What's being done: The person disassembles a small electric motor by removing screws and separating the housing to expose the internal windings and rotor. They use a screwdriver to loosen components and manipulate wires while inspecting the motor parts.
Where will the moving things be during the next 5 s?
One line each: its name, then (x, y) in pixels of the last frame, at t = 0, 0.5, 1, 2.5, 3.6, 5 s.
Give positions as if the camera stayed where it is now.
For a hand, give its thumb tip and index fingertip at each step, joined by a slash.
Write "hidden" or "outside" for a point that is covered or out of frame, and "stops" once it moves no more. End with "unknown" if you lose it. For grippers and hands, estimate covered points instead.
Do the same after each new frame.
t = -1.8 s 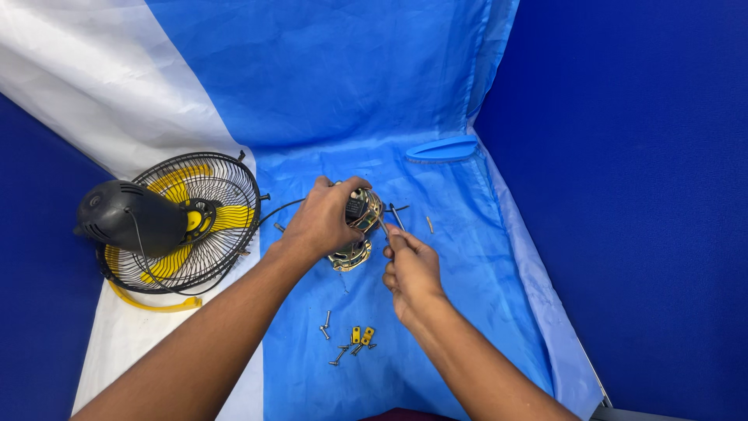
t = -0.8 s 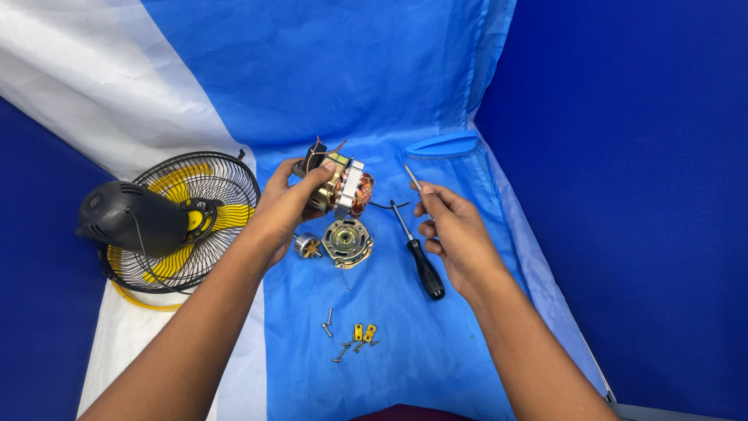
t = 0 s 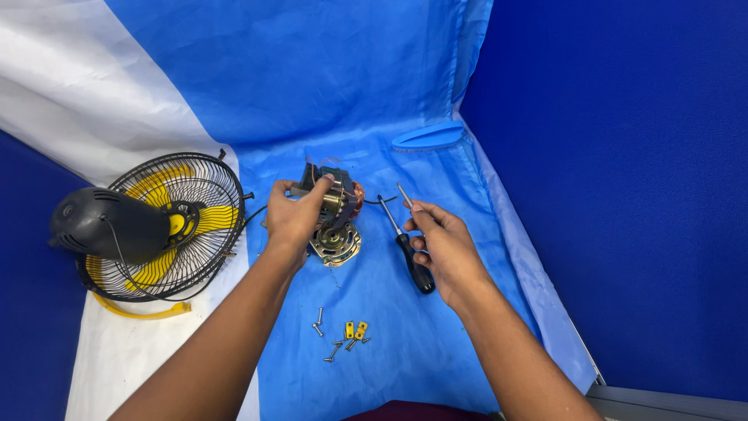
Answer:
brass motor housing with black capacitor: (326, 195) (321, 200) (354, 160) (361, 133) (370, 139) (345, 133)
stator with copper windings: (348, 200) (350, 194) (386, 166) (409, 141) (426, 148) (391, 136)
small clear-handled tester screwdriver: (411, 206) (394, 214) (399, 146) (430, 117) (434, 92) (421, 132)
left hand: (331, 177)/(307, 185) (306, 184)/(314, 187) (344, 153)/(336, 126) (338, 122)/(322, 88) (365, 174)/(339, 70) (346, 111)/(325, 104)
right hand: (415, 208)/(401, 207) (401, 215)/(390, 211) (388, 144)/(372, 175) (412, 122)/(390, 137) (403, 191)/(395, 106) (391, 123)/(403, 171)

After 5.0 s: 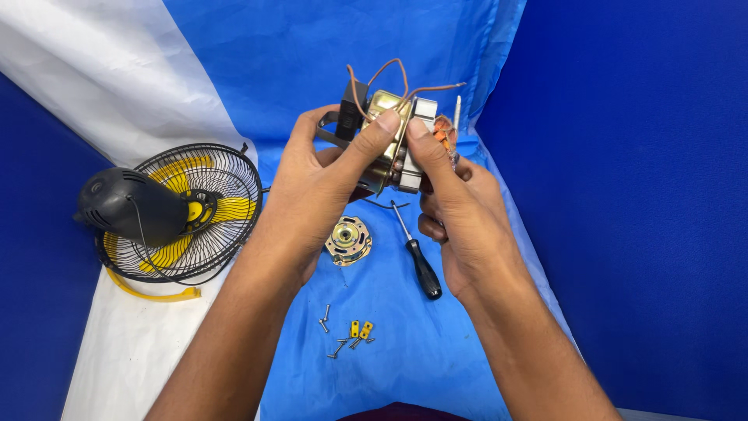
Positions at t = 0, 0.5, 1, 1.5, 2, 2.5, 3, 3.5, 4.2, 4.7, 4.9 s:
brass motor housing with black capacitor: (379, 138) (366, 155) (371, 148) (348, 160) (343, 165) (347, 157) (320, 151) (327, 160) (378, 185) (339, 237) (338, 245)
stator with copper windings: (421, 144) (406, 157) (413, 164) (390, 164) (382, 184) (383, 173) (362, 191) hidden hidden (368, 218) hidden
small clear-handled tester screwdriver: (455, 140) (459, 151) (442, 203) (435, 152) (414, 213) (413, 203) (408, 200) (396, 270) stops
left hand: (386, 117)/(359, 111) (355, 117)/(365, 137) (368, 137)/(345, 116) (333, 122)/(345, 136) (328, 130)/(336, 146) (337, 129)/(337, 126) (369, 194)/(286, 80) (374, 206)/(318, 80) (354, 212)/(313, 146) (293, 200)/(351, 205) (308, 210)/(344, 216)
right hand: (423, 132)/(428, 178) (395, 137)/(406, 176) (429, 126)/(405, 172) (395, 144)/(399, 185) (396, 145)/(389, 192) (397, 146)/(380, 186) (379, 211)/(381, 195) (401, 189)/(376, 193) (427, 156)/(380, 164) (353, 193)/(350, 201) (395, 192)/(398, 200)

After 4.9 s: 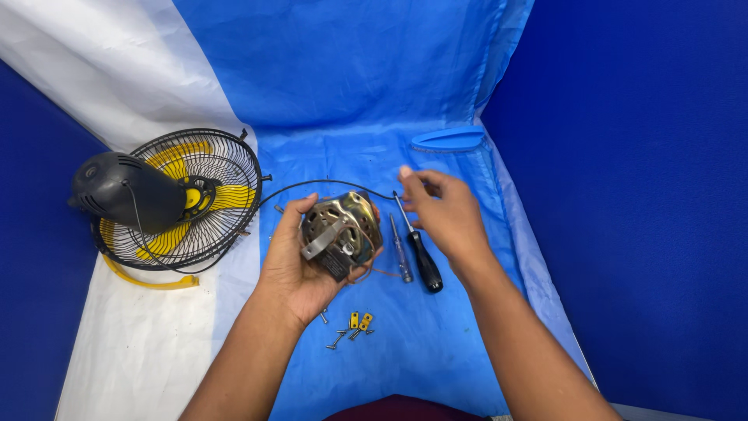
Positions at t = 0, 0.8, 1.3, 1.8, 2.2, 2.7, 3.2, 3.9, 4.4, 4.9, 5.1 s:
brass motor housing with black capacitor: (341, 232) (294, 194) (287, 176) (281, 147) (284, 155) (293, 163) (300, 163) (293, 145) (290, 142) (288, 140) (285, 139)
black-handled screwdriver: (421, 250) (417, 228) (388, 236) (375, 223) (378, 224) (379, 227) (377, 228) (373, 222) stops
left hand: (311, 195)/(348, 201) (264, 167)/(294, 164) (254, 152)/(287, 145) (239, 118)/(275, 119) (246, 126)/(280, 125) (256, 135)/(288, 135) (262, 136)/(295, 136) (252, 116)/(286, 118) (255, 106)/(272, 113) (264, 109)/(253, 116) (256, 110)/(251, 116)
right hand: (400, 178)/(403, 186) (416, 233)/(417, 236) (400, 249)/(386, 243) (379, 235)/(369, 236) (381, 235)/(372, 239) (378, 241)/(374, 242) (376, 242)/(380, 231) (380, 232)/(372, 206) (386, 232)/(373, 202) (380, 232)/(383, 200) (399, 210)/(377, 228)

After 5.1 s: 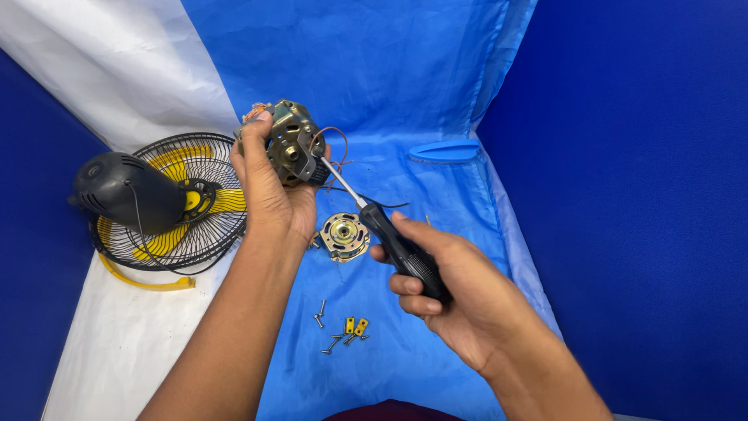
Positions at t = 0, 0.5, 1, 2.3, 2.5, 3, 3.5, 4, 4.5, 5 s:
brass motor housing with black capacitor: (289, 144) (269, 140) (268, 134) (263, 133) (263, 128) (262, 119) (259, 118) (258, 112) (301, 130) (335, 121)
stator with copper windings: (257, 117) (238, 111) (236, 103) (242, 100) (244, 97) (244, 85) (240, 81) (235, 73) (279, 94) (363, 140)
black-handled screwdriver: (376, 222) (357, 217) (361, 225) (353, 221) (369, 215) (374, 211) (367, 211) (371, 204) (403, 212) (436, 207)
left hand: (262, 115)/(256, 121) (247, 110)/(226, 107) (251, 110)/(219, 104) (265, 115)/(216, 102) (268, 110)/(214, 91) (271, 99)/(211, 75) (264, 97)/(209, 76) (191, 82)/(234, 63) (264, 93)/(282, 88) (303, 78)/(344, 96)
right hand: (399, 216)/(377, 233) (363, 238)/(358, 204) (349, 246)/(352, 225) (369, 236)/(352, 262) (352, 243)/(358, 219) (360, 247)/(365, 211) (367, 248)/(358, 229) (371, 240)/(367, 220) (407, 234)/(388, 219) (428, 225)/(419, 210)

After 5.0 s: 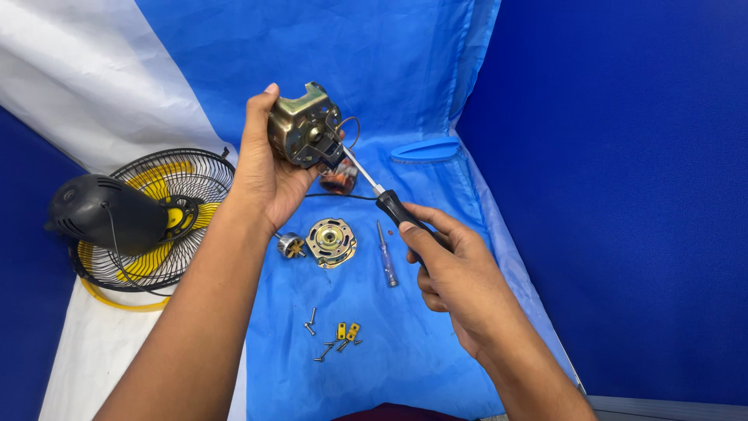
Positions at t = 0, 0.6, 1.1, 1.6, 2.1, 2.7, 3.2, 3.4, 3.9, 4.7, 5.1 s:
brass motor housing with black capacitor: (305, 127) (282, 142) (299, 157) (293, 168) (300, 184) (309, 202) (324, 214) (321, 216) (316, 200) (303, 171) (303, 176)
black-handled screwdriver: (392, 206) (404, 231) (369, 259) stops
left hand: (268, 87)/(313, 102) (229, 103)/(275, 114) (239, 121)/(306, 125) (231, 141)/(297, 142) (239, 158)/(303, 161) (252, 170)/(326, 182) (339, 209)/(346, 206) (329, 203)/(341, 203) (325, 182)/(343, 188) (304, 146)/(324, 152) (305, 154)/(324, 154)
right hand: (401, 224)/(394, 211) (408, 249)/(407, 239) (372, 225)/(381, 197) (327, 213)/(330, 165) (333, 219)/(341, 182) (338, 226)/(349, 201) (347, 242)/(366, 220) (351, 241)/(364, 214) (358, 223)/(355, 190) (349, 198)/(369, 144) (350, 197)/(352, 159)

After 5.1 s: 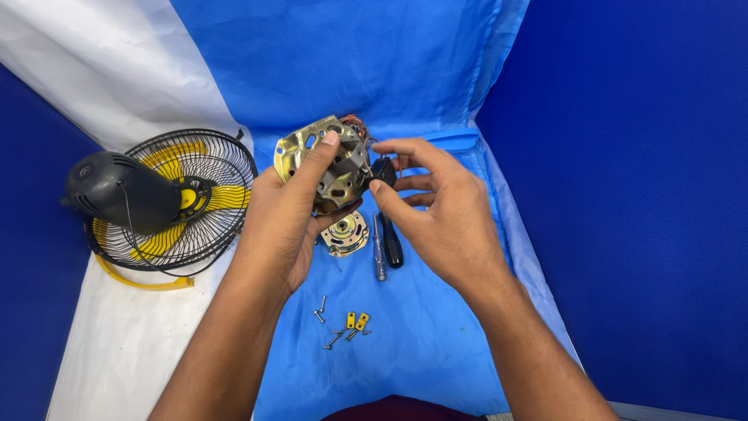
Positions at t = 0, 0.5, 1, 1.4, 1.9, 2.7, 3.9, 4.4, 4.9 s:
brass motor housing with black capacitor: (323, 164) (305, 179) (292, 185) (269, 181) (255, 142) (259, 141) (270, 158) (259, 147) (257, 151)
black-handled screwdriver: (390, 235) (387, 224) (399, 229) (405, 224) (378, 209) (398, 207) (396, 218) (395, 213) (389, 212)
left hand: (327, 140)/(344, 141) (284, 158)/(311, 157) (281, 170)/(297, 169) (268, 167)/(278, 167) (259, 126)/(268, 122) (270, 131)/(279, 125) (292, 156)/(291, 146) (282, 147)/(279, 132) (280, 148)/(278, 137)
right hand: (371, 187)/(374, 148) (383, 249)/(403, 230) (415, 231)/(402, 255) (412, 239)/(402, 247) (383, 230)/(375, 225) (406, 235)/(413, 210) (411, 256)/(405, 223) (409, 244)/(394, 243) (394, 245)/(396, 214)

